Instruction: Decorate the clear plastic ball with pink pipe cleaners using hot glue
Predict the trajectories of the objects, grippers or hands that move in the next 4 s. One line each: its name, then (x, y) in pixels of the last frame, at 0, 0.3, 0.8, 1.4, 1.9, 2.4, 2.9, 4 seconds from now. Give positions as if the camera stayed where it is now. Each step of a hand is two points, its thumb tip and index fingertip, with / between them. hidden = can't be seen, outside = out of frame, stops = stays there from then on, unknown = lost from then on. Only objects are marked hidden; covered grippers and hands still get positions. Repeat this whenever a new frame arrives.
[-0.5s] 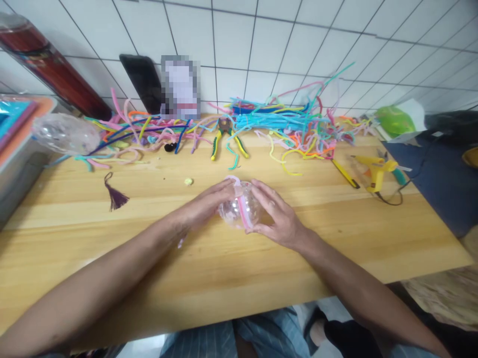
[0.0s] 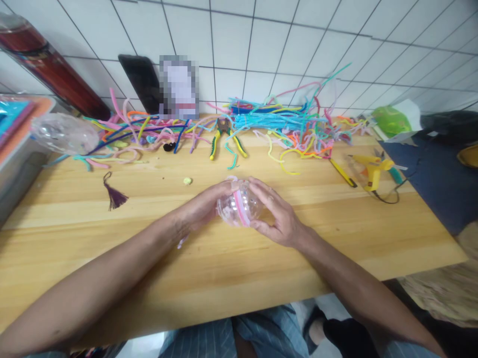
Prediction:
clear plastic ball: (239, 204) (239, 203) (243, 204) (244, 204) (242, 204) (243, 203) (245, 205) (249, 210)
pale pink pipe cleaner: (233, 180) (232, 178) (225, 178) (222, 182) (218, 187) (214, 190) (216, 194) (223, 223)
left hand: (245, 185)/(250, 194) (244, 183)/(250, 193) (251, 203)/(248, 188) (254, 212)/(246, 188) (253, 211)/(244, 194) (251, 207)/(244, 195) (245, 205)/(247, 201) (236, 200)/(237, 193)
right hand: (248, 223)/(250, 183) (248, 224)/(251, 182) (233, 233)/(256, 182) (230, 228)/(257, 182) (237, 221)/(260, 188) (234, 217)/(256, 187) (232, 218)/(254, 184) (238, 226)/(246, 190)

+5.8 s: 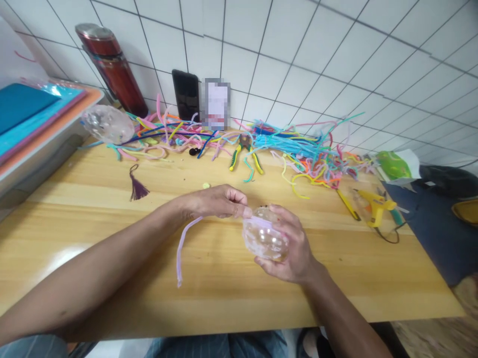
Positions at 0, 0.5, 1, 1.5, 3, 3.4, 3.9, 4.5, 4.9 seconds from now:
clear plastic ball: (266, 235) (268, 235) (269, 239) (274, 237) (277, 210) (289, 207) (291, 208) (288, 209) (284, 210)
pale pink pipe cleaner: (197, 220) (193, 222) (223, 243) (226, 245) (261, 244) (268, 240) (237, 250) (251, 241) (237, 244)
left hand: (255, 218)/(236, 217) (257, 221)/(237, 227) (255, 224)/(262, 223) (258, 221)/(273, 216) (270, 218)/(261, 192) (273, 224)/(263, 220) (277, 221)/(259, 223) (268, 225)/(258, 220) (279, 217)/(256, 222)
right hand: (256, 256)/(269, 226) (259, 258)/(275, 226) (267, 267)/(282, 228) (274, 276)/(292, 216) (266, 223)/(287, 195) (275, 217)/(303, 191) (278, 218)/(306, 192) (275, 221)/(297, 199) (274, 221)/(291, 199)

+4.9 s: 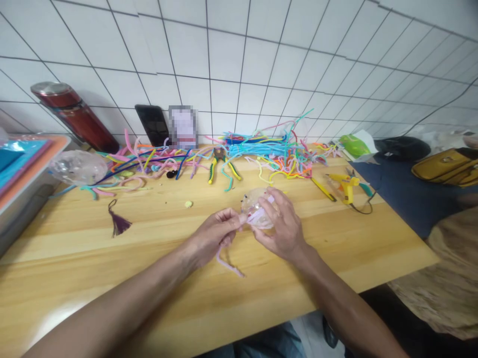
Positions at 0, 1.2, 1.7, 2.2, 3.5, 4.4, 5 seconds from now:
clear plastic ball: (259, 209) (255, 215) (252, 218) (248, 223) (246, 231) stops
pale pink pipe cleaner: (220, 252) (224, 254) (240, 258) (232, 268) (245, 278) (243, 281) (242, 282)
left hand: (252, 217)/(238, 227) (252, 224)/(242, 239) (249, 226)/(241, 202) (249, 239)/(246, 204) (247, 248)/(250, 213) stops
right hand: (255, 222)/(259, 198) (254, 228)/(253, 202) (251, 232)/(252, 201) (247, 241)/(246, 206) (256, 240)/(250, 202) (256, 246)/(246, 224) (295, 219)/(296, 204)

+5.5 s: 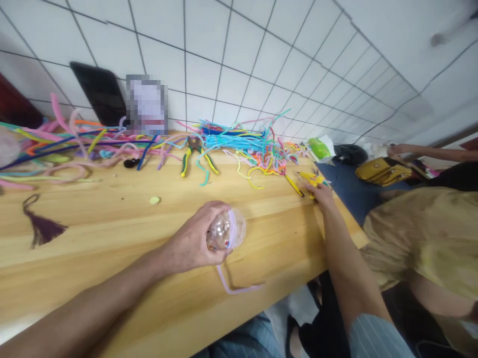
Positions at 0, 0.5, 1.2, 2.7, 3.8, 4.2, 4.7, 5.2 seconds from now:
clear plastic ball: (227, 231) (224, 221) (226, 225) stops
pale pink pipe cleaner: (224, 280) (221, 271) (221, 275) stops
yellow hot glue gun: (314, 181) (320, 186) (273, 219) (268, 219) stops
right hand: (304, 181)/(311, 185) (310, 194)/(307, 194) (273, 226)/(272, 230) (272, 223)/(268, 224) (272, 223)/(270, 225) stops

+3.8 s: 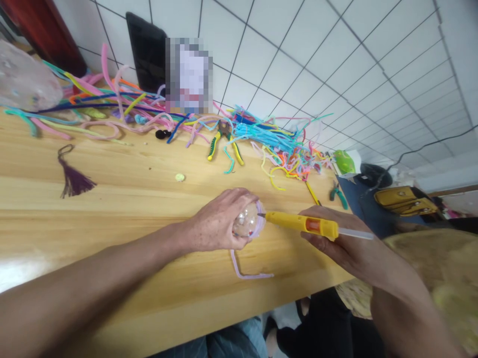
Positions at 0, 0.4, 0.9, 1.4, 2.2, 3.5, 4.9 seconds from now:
yellow hot glue gun: (303, 224) (303, 224) (303, 224) (304, 224) (305, 225) (305, 224) (350, 201)
right hand: (305, 231)/(302, 231) (305, 231)/(304, 233) (305, 231)/(304, 232) (305, 232)/(304, 235) (304, 233)/(304, 234) (305, 231)/(307, 236) (340, 198)/(341, 199)

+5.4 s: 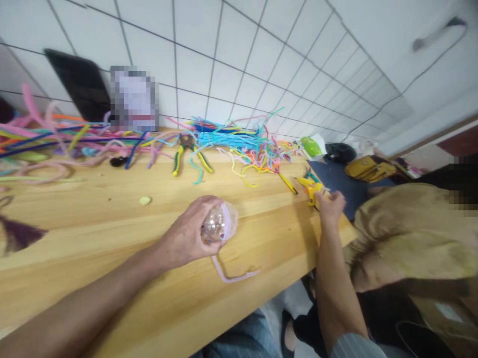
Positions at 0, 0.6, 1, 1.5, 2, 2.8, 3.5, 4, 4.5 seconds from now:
clear plastic ball: (220, 223) (197, 189) (191, 183) (193, 187) (191, 189) (192, 191) (195, 196) (194, 197) (198, 199)
pale pink pipe cleaner: (221, 272) (209, 218) (200, 216) (204, 210) (206, 209) (205, 210) (210, 209) stops
left hand: (219, 238)/(224, 204) (204, 197)/(185, 171) (193, 186)/(177, 167) (191, 186)/(178, 173) (193, 188)/(177, 175) (200, 195)/(177, 176) (196, 195)/(182, 186) (197, 195)/(181, 185) (194, 191)/(189, 189)
right hand: (316, 187)/(326, 185) (224, 212)/(228, 205) (197, 213)/(195, 225) (204, 214)/(208, 223) (210, 213)/(211, 222) (204, 213)/(204, 218) (208, 208)/(213, 220) (209, 209)/(213, 221) (212, 211)/(219, 219)

